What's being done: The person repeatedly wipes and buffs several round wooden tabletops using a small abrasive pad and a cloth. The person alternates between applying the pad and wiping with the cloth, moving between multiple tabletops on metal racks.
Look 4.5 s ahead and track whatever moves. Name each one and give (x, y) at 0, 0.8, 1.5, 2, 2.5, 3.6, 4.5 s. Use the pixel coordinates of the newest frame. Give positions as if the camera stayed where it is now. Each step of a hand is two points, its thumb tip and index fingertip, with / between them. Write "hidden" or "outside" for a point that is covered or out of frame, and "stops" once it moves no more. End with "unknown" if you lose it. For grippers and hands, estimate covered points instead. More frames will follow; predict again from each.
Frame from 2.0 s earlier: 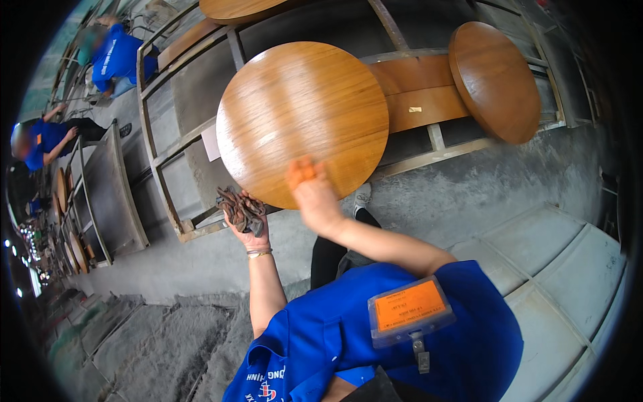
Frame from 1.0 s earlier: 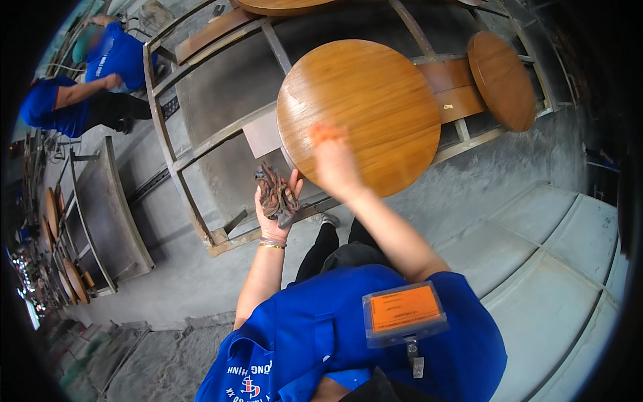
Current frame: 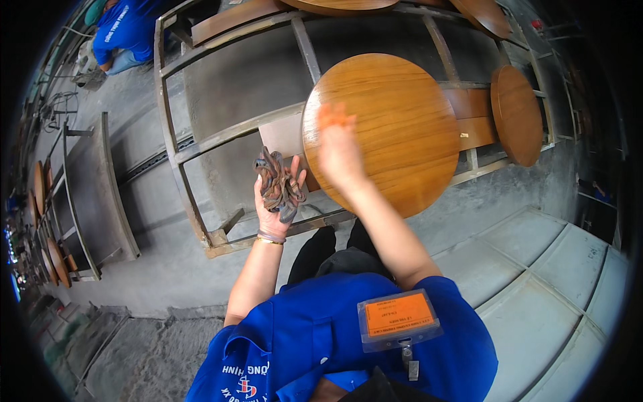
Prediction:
striped brown-grey cloth: (279, 184) (285, 181) (282, 183) (256, 195) (238, 203) (416, 130) (327, 201)
small dark brown abrasive pad: hidden hidden hidden hidden hidden (502, 188) (536, 153)
left hand: (256, 173)/(275, 160) (260, 170)/(279, 152) (258, 174)/(278, 158) (234, 190)/(246, 172) (215, 202)/(225, 183) (412, 139)/(406, 126) (340, 197)/(329, 196)
right hand: (326, 138)/(320, 109) (302, 111)/(296, 85) (418, 56)/(430, 46) (407, 66)/(412, 51) (332, 211)/(316, 191) (503, 186)/(510, 172) (542, 148)/(543, 139)

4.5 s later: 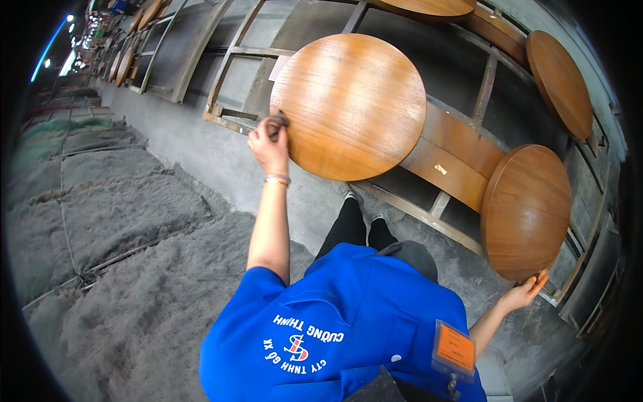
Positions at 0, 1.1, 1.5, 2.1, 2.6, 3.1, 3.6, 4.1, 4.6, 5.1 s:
striped brown-grey cloth: (276, 124) (380, 91) (422, 105) (366, 80) (345, 76) (395, 64) (329, 66) (203, 97) (283, 216) (430, 258)
small dark brown abrasive pad: (526, 279) (520, 319) (510, 326) (517, 326) (521, 314) (516, 312) (503, 315) (487, 332) (478, 297) (468, 309)
left hand: (290, 131)/(279, 120) (378, 102)/(374, 85) (411, 113)/(408, 91) (369, 91)/(362, 75) (347, 86)/(338, 73) (385, 72)/(380, 57) (327, 72)/(318, 57) (210, 91)/(210, 91) (272, 205)/(279, 201) (425, 267)/(434, 253)
right hand: (536, 279)/(546, 274) (529, 323)/(531, 319) (519, 331)/(521, 328) (525, 329)/(527, 327) (531, 317)/(533, 315) (526, 318)/(528, 315) (516, 313)/(519, 311) (496, 338)/(499, 334) (484, 293)/(483, 288) (472, 302)/(469, 302)

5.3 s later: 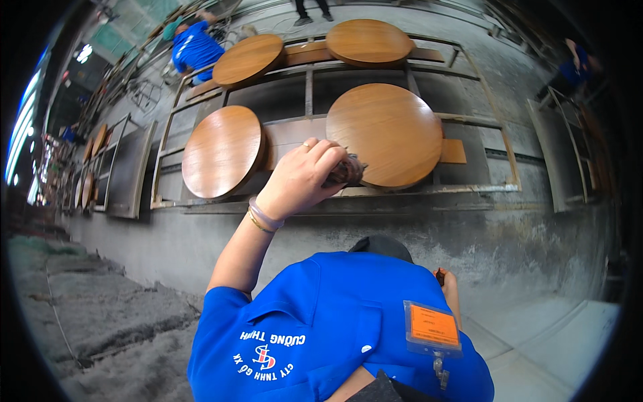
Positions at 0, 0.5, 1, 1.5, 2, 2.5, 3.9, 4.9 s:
striped brown-grey cloth: (345, 170) (496, 274) (577, 307) (605, 304) (591, 218) (563, 234) (575, 256) (579, 214)
small dark brown abrasive pad: (440, 277) hidden hidden hidden hidden (558, 255) (570, 277) (585, 250)
left hand: (336, 185)/(340, 159) (444, 256)/(478, 272) (564, 287)/(578, 303) (591, 279)/(599, 293) (588, 221)/(594, 214) (574, 225)/(568, 225) (572, 238)/(574, 230) (582, 207)/(580, 214)
right hand: (440, 271)/(437, 273) (433, 335)/(431, 336) (444, 323)/(442, 324) (444, 329)/(444, 331) (469, 322)/(468, 321) (563, 252)/(565, 240) (574, 274)/(578, 263) (588, 246)/(588, 235)

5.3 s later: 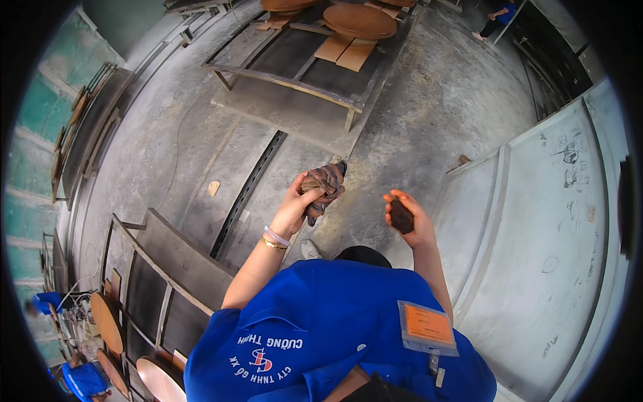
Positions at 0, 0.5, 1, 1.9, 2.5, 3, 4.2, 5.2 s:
striped brown-grey cloth: (323, 188) (349, 175) (346, 157) (330, 156) (332, 123) (331, 139) (329, 152) (318, 151)
small dark brown abrasive pad: (401, 216) (383, 165) hidden hidden (388, 91) hidden (363, 134) (354, 137)
left hand: (321, 187)/(319, 173) (349, 173)/(341, 161) (328, 146)/(327, 155) (273, 153)/(302, 141) (262, 134)/(284, 123) (306, 144)/(295, 130) (305, 142)/(307, 133) (305, 157)/(290, 159)
right hand: (403, 197)/(392, 191) (365, 153)/(365, 154) (354, 143)/(352, 142) (346, 130)/(350, 132) (362, 80)/(359, 83) (350, 96)/(356, 104) (341, 123)/(340, 137) (337, 134)/(329, 121)

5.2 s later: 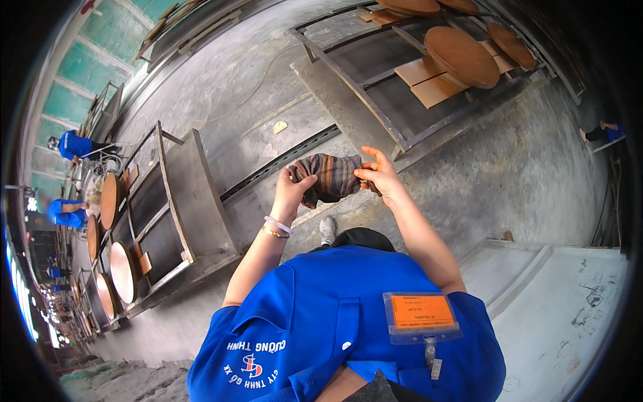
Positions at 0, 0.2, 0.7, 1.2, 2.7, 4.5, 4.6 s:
striped brown-grey cloth: (329, 177) (328, 172) (330, 149) (342, 147) (379, 118) (430, 174) (433, 176)
small dark brown abrasive pad: (372, 183) hidden hidden hidden (413, 87) (456, 162) (458, 163)
left hand: (312, 176)/(301, 169) (314, 168)/(287, 143) (304, 151)/(306, 138) (286, 147)/(291, 133) (365, 119)/(375, 124) (430, 160)/(433, 152) (432, 162)/(434, 154)
right hand: (355, 171)/(360, 152) (355, 167)/(354, 147) (360, 142)/(357, 130) (394, 132)/(386, 120) (400, 97)/(393, 83) (445, 174)/(434, 161) (449, 175)/(438, 162)

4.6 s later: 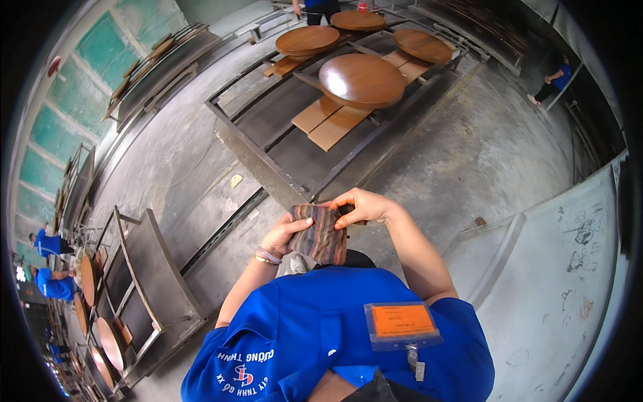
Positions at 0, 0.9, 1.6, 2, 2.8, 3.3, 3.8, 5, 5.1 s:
striped brown-grey cloth: (318, 233) (338, 154) (343, 143) (350, 134) (354, 134) stops
small dark brown abrasive pad: (347, 211) (411, 164) hidden hidden hidden hidden hidden hidden hidden
left hand: (311, 221)/(320, 209) (331, 150)/(341, 142) (341, 140)/(328, 128) (348, 131)/(334, 122) (350, 136)/(335, 119) (350, 138)/(334, 118) (352, 138)/(334, 121) stops
right hand: (334, 228)/(326, 216) (413, 152)/(405, 150) (356, 95)/(347, 90) (339, 101)/(332, 93) (362, 72)/(359, 60) (353, 70)/(349, 56) (343, 69)/(339, 55) (367, 66)/(367, 53) (357, 71)/(353, 57)

